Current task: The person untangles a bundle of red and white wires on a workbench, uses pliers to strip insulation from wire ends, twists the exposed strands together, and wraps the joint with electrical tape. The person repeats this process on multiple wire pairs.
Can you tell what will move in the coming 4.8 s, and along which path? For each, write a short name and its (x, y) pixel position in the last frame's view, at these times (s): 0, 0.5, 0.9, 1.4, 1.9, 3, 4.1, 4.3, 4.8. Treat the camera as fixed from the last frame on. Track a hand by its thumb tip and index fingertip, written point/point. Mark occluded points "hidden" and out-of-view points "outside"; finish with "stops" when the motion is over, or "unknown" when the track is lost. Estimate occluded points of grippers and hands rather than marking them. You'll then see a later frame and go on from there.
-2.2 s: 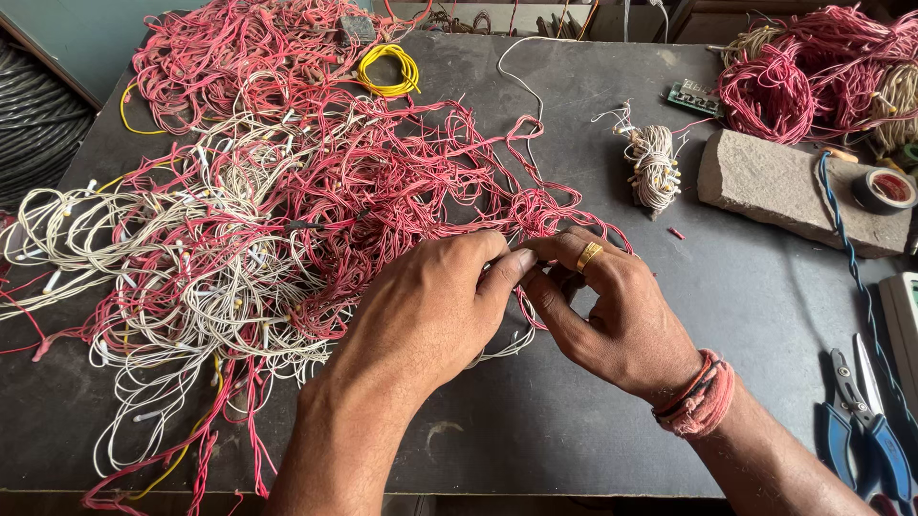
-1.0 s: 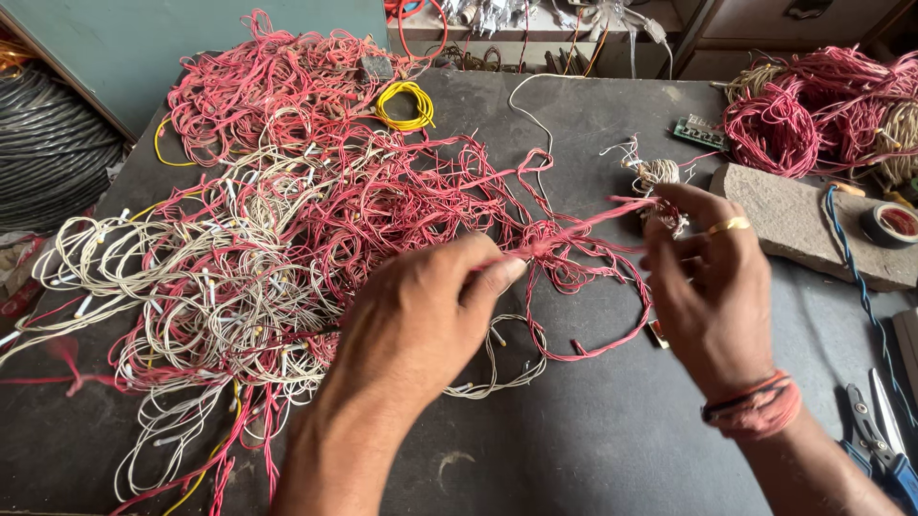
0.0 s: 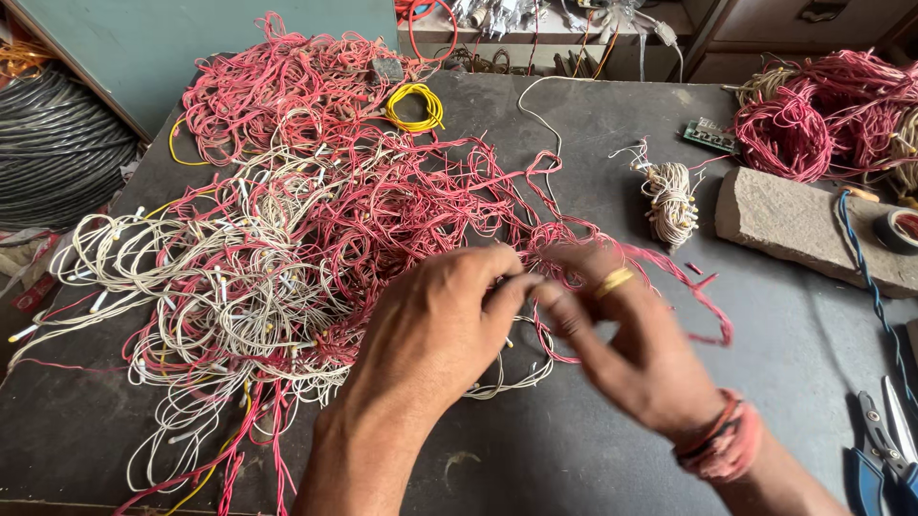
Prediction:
twisted red wire strand: (534, 275) (549, 254) (541, 298) (503, 284) (477, 289) (481, 273) (554, 319) (543, 312) (504, 268)
left hand: (529, 273)/(508, 278) (420, 230)/(410, 328) (525, 250)/(507, 340) (445, 264)/(407, 324) (376, 230)/(372, 303) (339, 179)/(347, 250) (555, 298)/(506, 309) (521, 274)/(473, 309) (420, 229)/(379, 285)
right hand: (552, 307)/(547, 263) (635, 231)/(646, 228) (552, 330)/(536, 269) (589, 305)/(562, 237) (534, 329)/(531, 299) (556, 347)/(558, 306) (546, 340)/(565, 347) (537, 351)/(550, 338) (580, 316)/(584, 309)

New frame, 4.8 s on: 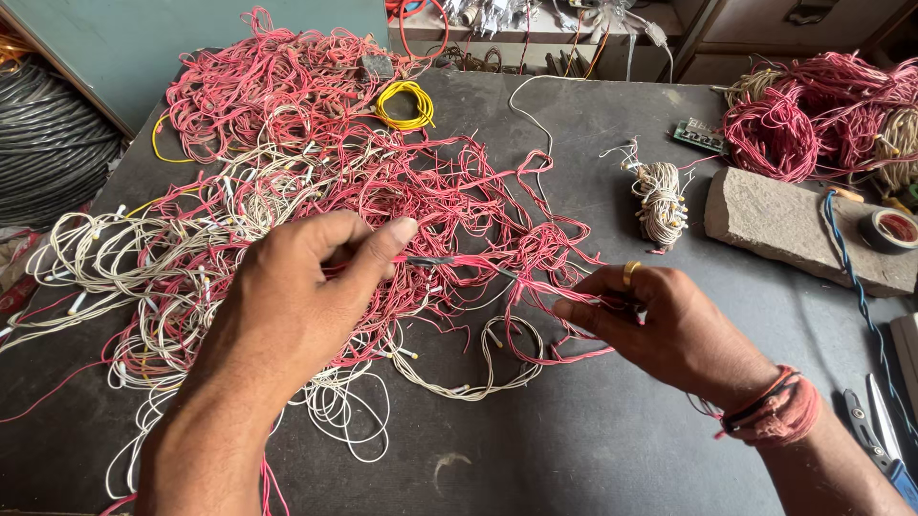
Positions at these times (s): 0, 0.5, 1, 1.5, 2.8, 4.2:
twisted red wire strand: (495, 268) (431, 260) (553, 312) (532, 320) (499, 269) (550, 295)
left hand: (410, 228)/(369, 285) (177, 177)/(162, 228) (526, 322)/(488, 273) (492, 348)/(477, 336) (361, 271)/(347, 248) (517, 274)/(494, 305)
right hand: (572, 315)/(575, 308) (576, 306)/(606, 331) (557, 322)/(531, 321) (569, 330)/(567, 317) (559, 325)/(548, 309) (543, 327)/(537, 294)

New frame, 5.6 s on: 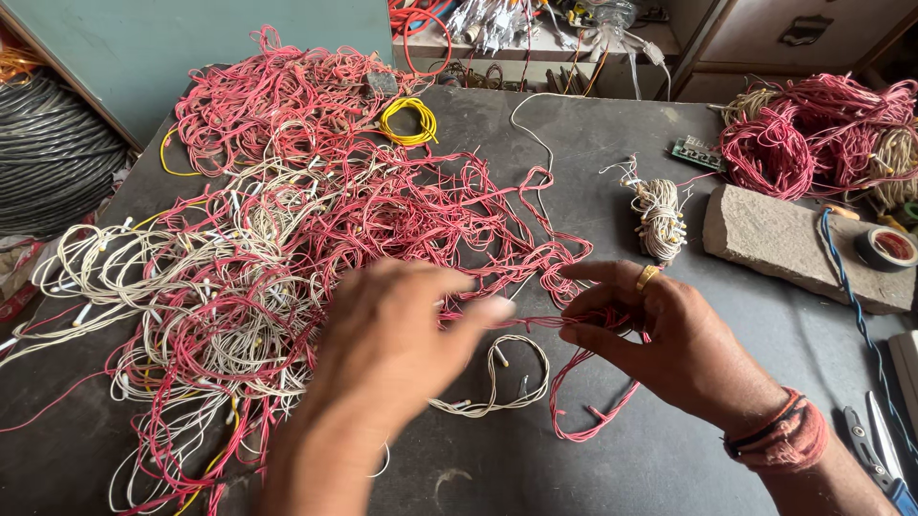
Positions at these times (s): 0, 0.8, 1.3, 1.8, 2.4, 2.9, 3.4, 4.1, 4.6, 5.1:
twisted red wire strand: (534, 321) (533, 318) (524, 328) (523, 329) (547, 323) (553, 314) (555, 294) (554, 308) (544, 333) (564, 339)
left hand: (498, 306)/(464, 286) (512, 328)/(494, 318) (485, 356)/(467, 299) (463, 340)/(462, 327) (539, 323)/(537, 306) (532, 309)/(525, 306) (513, 293)/(506, 290) (515, 298)/(503, 299) (532, 304)/(518, 306) (528, 306)/(521, 301)
right hand: (576, 335)/(564, 270) (576, 342)/(569, 244) (571, 341)/(560, 298) (576, 341)/(566, 315) (567, 324)/(555, 313) (640, 251)/(585, 266) (594, 318)/(581, 309) (601, 279)/(584, 293) (562, 325)/(568, 334) (775, 419)/(829, 399)

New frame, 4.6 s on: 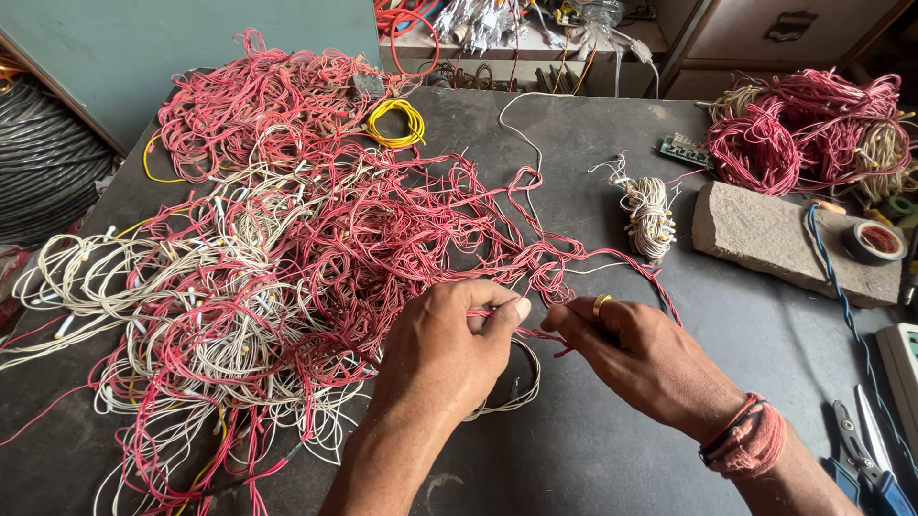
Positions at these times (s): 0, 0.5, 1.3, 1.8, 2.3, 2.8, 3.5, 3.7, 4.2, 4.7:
twisted red wire strand: (536, 334) (556, 340) (557, 330) (566, 329) (553, 336) (547, 367) (540, 358) stops
blue-handled wire stripper pliers: (853, 453) (853, 453) (825, 447) (713, 293) (602, 287) (597, 282) (565, 298) (559, 304) (554, 308) (551, 309)
right hand: (554, 326)/(561, 334) (768, 414)/(820, 393) (818, 453)/(836, 405) (705, 280)/(721, 273) (567, 299)/(561, 287) (547, 314)/(546, 316) (551, 321)/(561, 304) (546, 333)/(551, 297) (542, 336)/(555, 305) (539, 336)/(558, 310)

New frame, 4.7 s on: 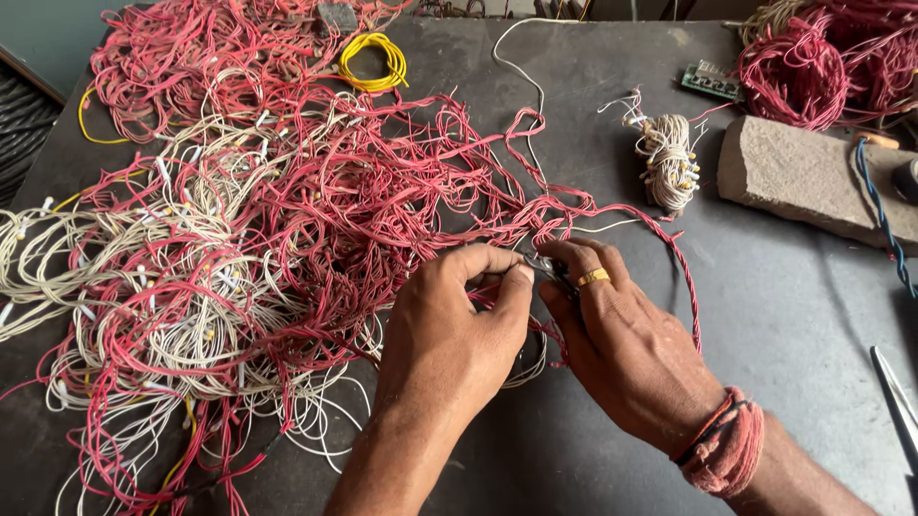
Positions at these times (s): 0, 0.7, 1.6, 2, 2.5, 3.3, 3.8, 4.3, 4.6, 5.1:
twisted red wire strand: (542, 327) (540, 332) (540, 339) (549, 349) (551, 361) (529, 345) (530, 351) (530, 356) stops
blue-handled wire stripper pliers: (561, 278) (555, 284) (567, 268) (587, 281) (593, 284) (568, 283) (553, 287) (548, 290) (544, 289) (567, 282)
left hand: (530, 266)/(518, 271) (523, 278)/(515, 286) (522, 273)/(513, 285) (523, 284)/(507, 287) (526, 289)/(513, 282) (513, 271)/(495, 275) (518, 275)/(507, 283) stops
right hand: (545, 304)/(566, 274) (544, 322)/(549, 274) (565, 298)/(569, 250) (546, 298)/(541, 265) (566, 299)/(569, 262) (565, 306)/(561, 265) (539, 317)/(542, 273) (532, 323)/(543, 290) (536, 331)/(544, 286) (549, 308)/(562, 284)

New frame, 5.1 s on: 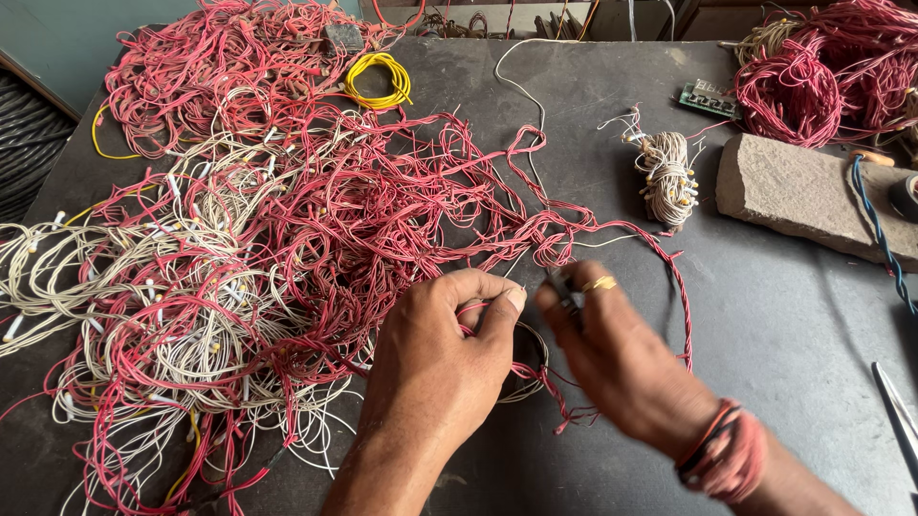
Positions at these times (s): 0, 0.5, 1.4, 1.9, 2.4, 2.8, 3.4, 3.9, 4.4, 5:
twisted red wire strand: (531, 373) (532, 363) (533, 349) (541, 336) (532, 322) (526, 313) (526, 312) (526, 314) (527, 316) (532, 326)
blue-handled wire stripper pliers: (568, 297) (625, 293) (665, 278) stops
left hand: (521, 290)/(508, 296) (510, 291)/(500, 288) (494, 273)/(479, 274) (501, 277)/(490, 280) (503, 289)/(498, 291) (512, 287)/(514, 289) (511, 284)/(512, 287) (509, 283)/(512, 283) (514, 286)/(516, 287) (524, 296)/(518, 314)
right hand: (551, 321)/(563, 298) (596, 318)/(626, 266) (557, 328)/(550, 356) (588, 297)/(558, 287) (561, 301)/(549, 296) (549, 315)/(536, 299) (551, 312)/(538, 300) (555, 309)/(542, 294) (549, 317)/(538, 303) (555, 295)/(545, 257)

